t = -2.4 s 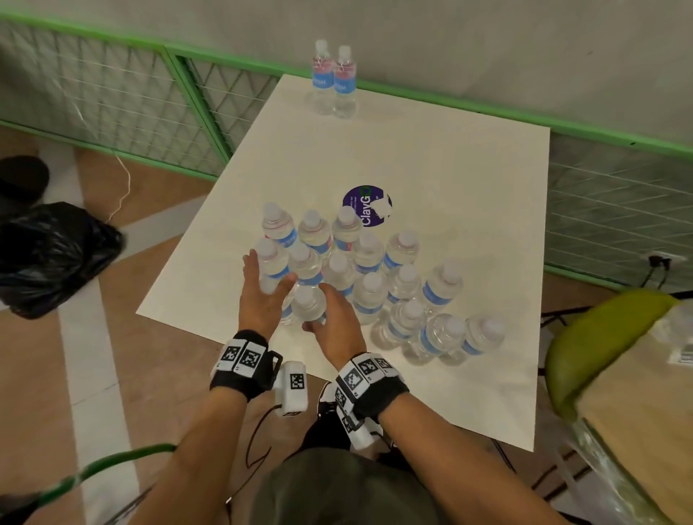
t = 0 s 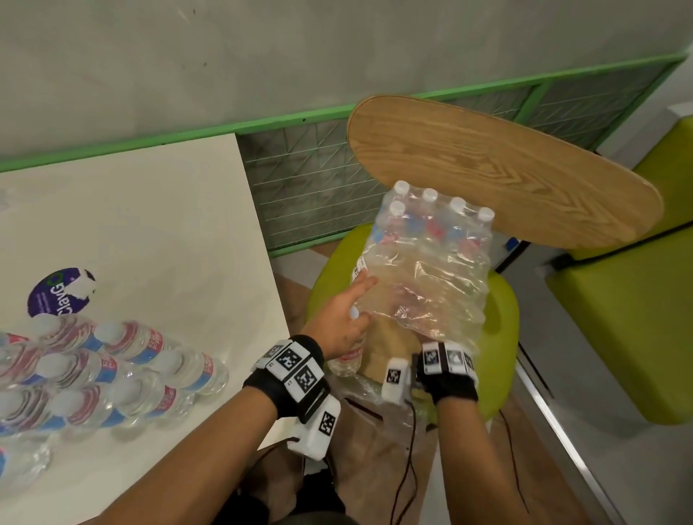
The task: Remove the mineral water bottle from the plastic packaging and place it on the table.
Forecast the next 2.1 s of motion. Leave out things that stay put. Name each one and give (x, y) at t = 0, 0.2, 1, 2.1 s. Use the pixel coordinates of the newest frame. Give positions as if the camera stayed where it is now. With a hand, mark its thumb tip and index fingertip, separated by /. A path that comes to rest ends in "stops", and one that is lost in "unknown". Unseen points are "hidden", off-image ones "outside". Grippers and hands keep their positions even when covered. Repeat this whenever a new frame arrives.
small water bottle: (346, 350) (347, 351) (344, 352) outside
small water bottle: (387, 229) (387, 229) (386, 349) (8, 503)
clear plastic bottle packaging: (424, 276) (424, 271) (419, 281) (280, 355)
left hand: (368, 313)/(378, 276) (372, 314)/(382, 279) (365, 315)/(381, 289) outside

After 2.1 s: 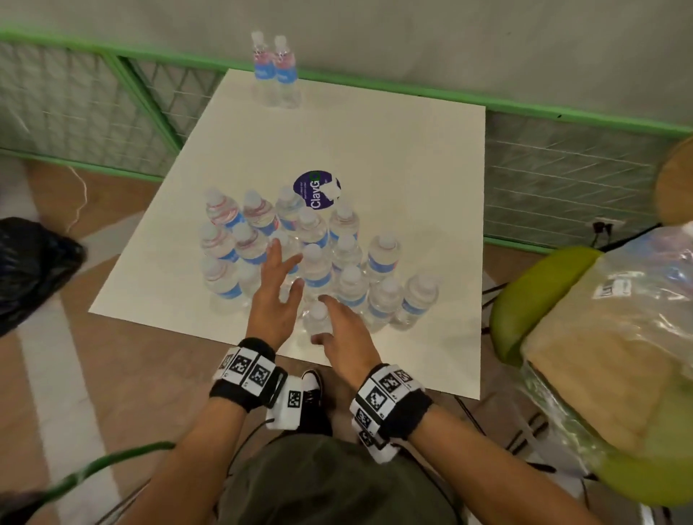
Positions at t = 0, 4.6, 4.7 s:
clear plastic bottle packaging: (619, 336) outside outside
left hand: (302, 277)/(299, 243) (670, 353)/outside (669, 355)/(690, 331)

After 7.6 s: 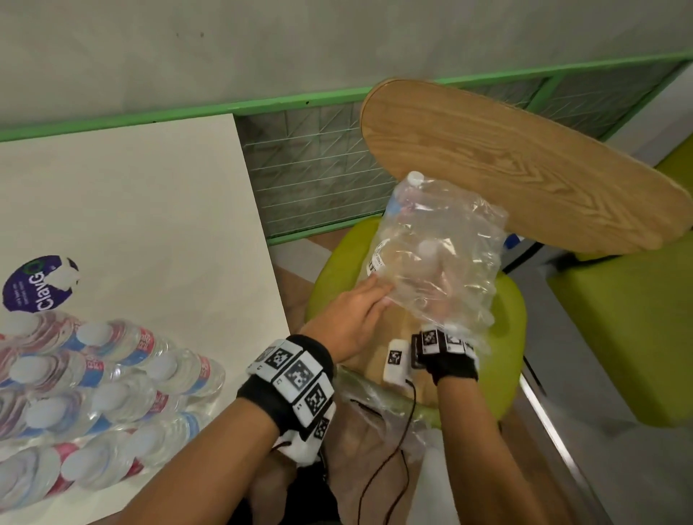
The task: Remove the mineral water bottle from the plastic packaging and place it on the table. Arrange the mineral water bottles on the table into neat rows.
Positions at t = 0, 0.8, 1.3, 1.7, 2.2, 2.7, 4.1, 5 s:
small water bottle: hidden (357, 348) (369, 345) (373, 337) (369, 343) (219, 318) (204, 325) (204, 325)
small water bottle: (403, 200) (403, 200) (402, 256) (400, 312) (398, 404) (258, 383) (218, 380) (218, 380)
left hand: (389, 299)/(398, 280) (388, 327)/(389, 283) (399, 325)/(400, 286) (404, 321)/(405, 281) (391, 337)/(398, 291) (244, 310)/(237, 291) (54, 402)/(60, 368) outside

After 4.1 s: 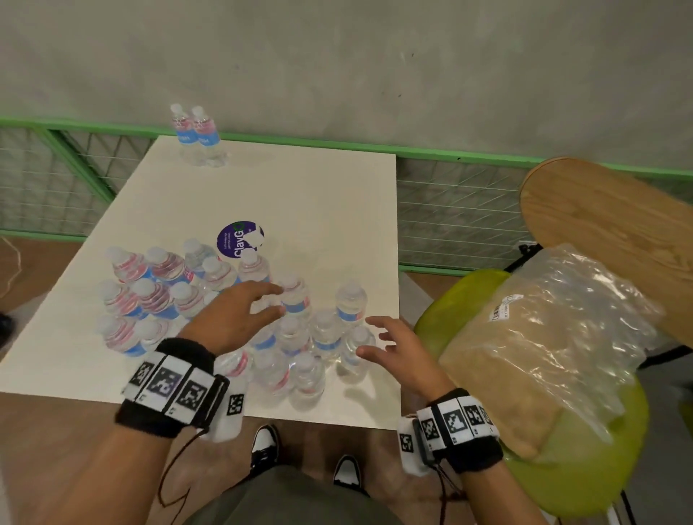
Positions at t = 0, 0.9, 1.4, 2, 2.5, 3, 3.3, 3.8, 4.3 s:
small water bottle: (130, 266) (130, 266) (127, 271) (122, 226) (153, 169) (167, 165) (170, 162) (174, 146) (176, 145)
small water bottle: (170, 267) (170, 267) (164, 270) (160, 230) (208, 168) (215, 167) (218, 164) (224, 145) (223, 134)
left hand: (284, 307)/(285, 289) (42, 254)/(53, 248) (118, 274)/(134, 254) (116, 213)/(125, 203) (150, 159)/(159, 150) (165, 160)/(171, 142) (166, 161)/(171, 145) (171, 142)/(174, 124) (173, 141)/(173, 126)
right hand: (357, 349)/(365, 318) (99, 258)/(118, 236) (137, 268)/(152, 250) (139, 209)/(151, 202) (198, 150)/(201, 146) (205, 161)/(209, 146) (213, 161)/(212, 147) (218, 141)/(226, 128) (219, 131)/(226, 118)

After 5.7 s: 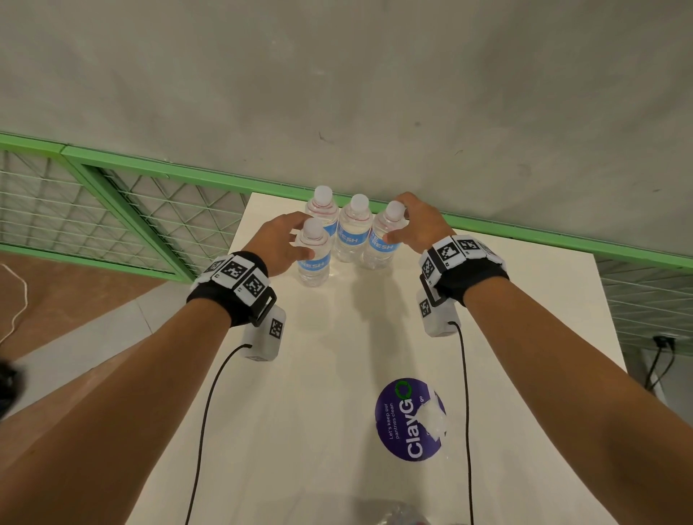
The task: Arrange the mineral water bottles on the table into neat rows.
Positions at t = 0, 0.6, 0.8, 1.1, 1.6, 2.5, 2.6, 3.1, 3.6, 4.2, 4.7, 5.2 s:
small water bottle: outside outside outside outside outside (313, 408) (314, 404) (325, 358) (354, 272) (354, 260) (354, 259) (348, 260)
small water bottle: outside outside outside outside (400, 476) (388, 403) (389, 400) (396, 353) (426, 264) (419, 243) stops
left hand: (314, 256)/(314, 222) (293, 313)/(297, 279) (277, 486)/(334, 485) outside outside (319, 443)/(321, 376) (318, 432)/(320, 373) (327, 372)/(333, 326) (352, 270)/(360, 237) (351, 255)/(356, 221) (350, 256)/(357, 223) (343, 250)/(354, 223)
right hand: (384, 240)/(395, 208) (401, 301)/(401, 257) outside/(404, 473) outside outside/(400, 472) (402, 443)/(392, 383) (403, 433)/(392, 384) (402, 375)/(405, 332) (432, 274)/(441, 243) (427, 251)/(434, 221) (423, 251)/(427, 218) (424, 251)/(429, 219)

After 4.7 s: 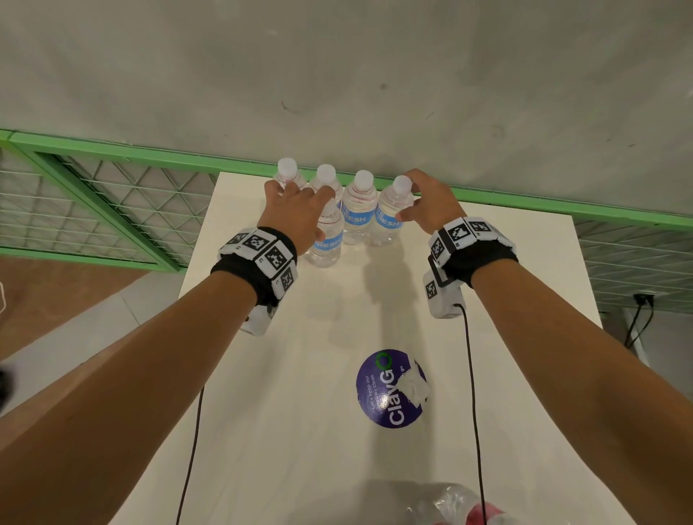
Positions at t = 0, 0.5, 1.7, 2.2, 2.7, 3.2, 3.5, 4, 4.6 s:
small water bottle: outside outside outside outside (294, 409) (277, 355) (276, 350) (272, 342) (294, 311)
small water bottle: outside outside outside outside (383, 439) (325, 413) (316, 409) (326, 353) (344, 334)
left hand: (321, 231)/(326, 196) (313, 225)/(322, 196) (344, 477)/(383, 464) outside (294, 441)/(305, 384) (286, 384)/(274, 341) (281, 378)/(270, 335) (273, 368)/(275, 315) (290, 325)/(292, 276)
right hand: (396, 221)/(399, 187) (396, 221)/(401, 187) (402, 486)/(387, 404) outside (380, 443)/(381, 426) (333, 448)/(331, 383) (288, 443)/(305, 387) (321, 386)/(322, 327) (354, 355)/(351, 307)

